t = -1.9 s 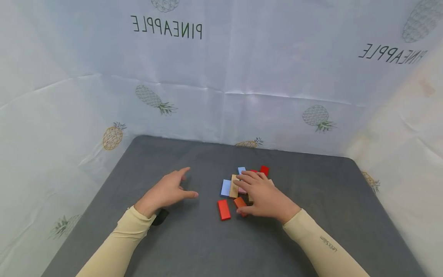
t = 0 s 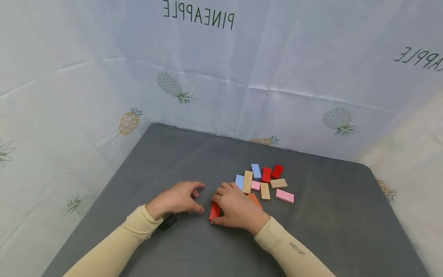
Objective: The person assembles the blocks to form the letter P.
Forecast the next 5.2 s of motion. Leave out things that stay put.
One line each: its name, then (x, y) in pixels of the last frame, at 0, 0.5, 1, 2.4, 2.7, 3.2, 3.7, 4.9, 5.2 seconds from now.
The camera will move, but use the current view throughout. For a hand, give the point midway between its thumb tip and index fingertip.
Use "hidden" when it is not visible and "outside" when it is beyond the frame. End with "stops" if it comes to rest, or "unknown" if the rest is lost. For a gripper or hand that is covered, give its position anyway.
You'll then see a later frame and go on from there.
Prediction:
light blue block: (239, 182) (239, 182) (239, 182) (234, 184) (226, 188) (219, 191) (219, 194) stops
left hand: (203, 202) (205, 206) (210, 206) stops
right hand: (211, 214) (210, 215) (232, 185) (231, 186) (223, 189) (216, 193) (217, 197) stops

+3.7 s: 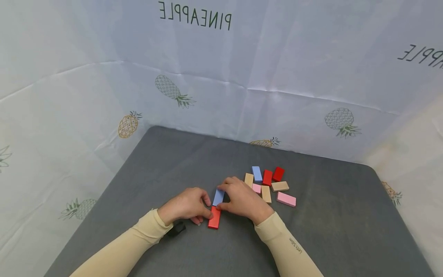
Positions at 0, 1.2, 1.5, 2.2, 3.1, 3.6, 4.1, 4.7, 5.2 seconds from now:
long plain wooden block: (248, 182) (248, 182) (248, 182) (248, 182) (249, 185) (245, 185) (234, 177) (222, 178) (222, 180)
left hand: (210, 216) (211, 214) (210, 214) (212, 210) stops
right hand: (216, 201) (215, 202) (215, 201) (218, 199) (244, 186) (241, 186) (229, 178) (218, 178) (218, 182)

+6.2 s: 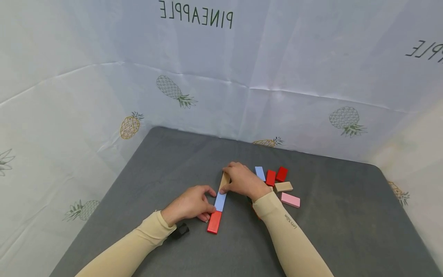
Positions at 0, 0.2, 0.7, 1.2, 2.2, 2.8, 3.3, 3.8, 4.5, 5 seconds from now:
light blue block: (260, 173) (260, 173) (260, 173) (260, 173) (261, 173) (252, 171) (236, 165) (229, 167) stops
right hand: (220, 183) (221, 184) (219, 185) (252, 171) (260, 176) (252, 173) (237, 166) (228, 167) (225, 173) (224, 174)

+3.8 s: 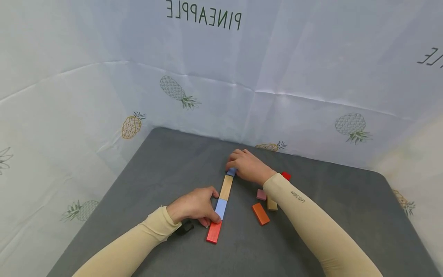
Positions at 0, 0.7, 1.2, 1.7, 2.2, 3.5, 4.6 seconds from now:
pink rectangular block: (294, 208) (294, 208) (294, 208) (294, 208) (294, 208) (299, 207) (261, 167)
left hand: (219, 214) (217, 213) (217, 213) (217, 213) (220, 213) (222, 209) (224, 205)
right hand: (231, 170) (228, 176) (227, 177) (229, 176) (266, 174) (294, 208) (261, 168)

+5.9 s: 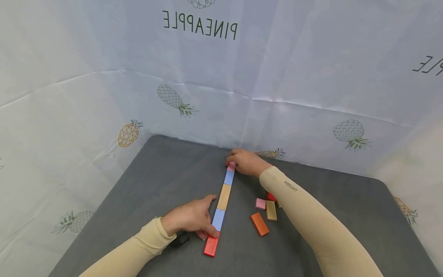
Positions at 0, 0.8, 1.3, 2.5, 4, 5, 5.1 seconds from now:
dark red block: (285, 189) (285, 189) (285, 189) (286, 186) (274, 172) (243, 166) (242, 166)
right hand: (230, 166) (235, 168) (277, 176) (288, 193) (275, 179) (243, 168) (243, 169)

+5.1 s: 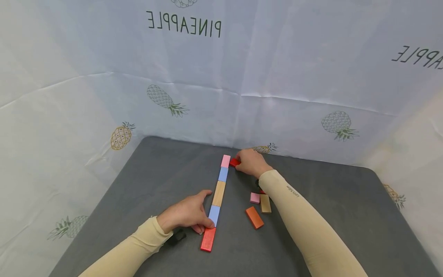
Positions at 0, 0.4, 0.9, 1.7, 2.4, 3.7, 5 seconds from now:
dark red block: (263, 192) (263, 192) (263, 192) (263, 192) hidden (270, 184) (254, 170)
right hand: (236, 165) (236, 165) (236, 165) (233, 164) (223, 158) (265, 183) (249, 170)

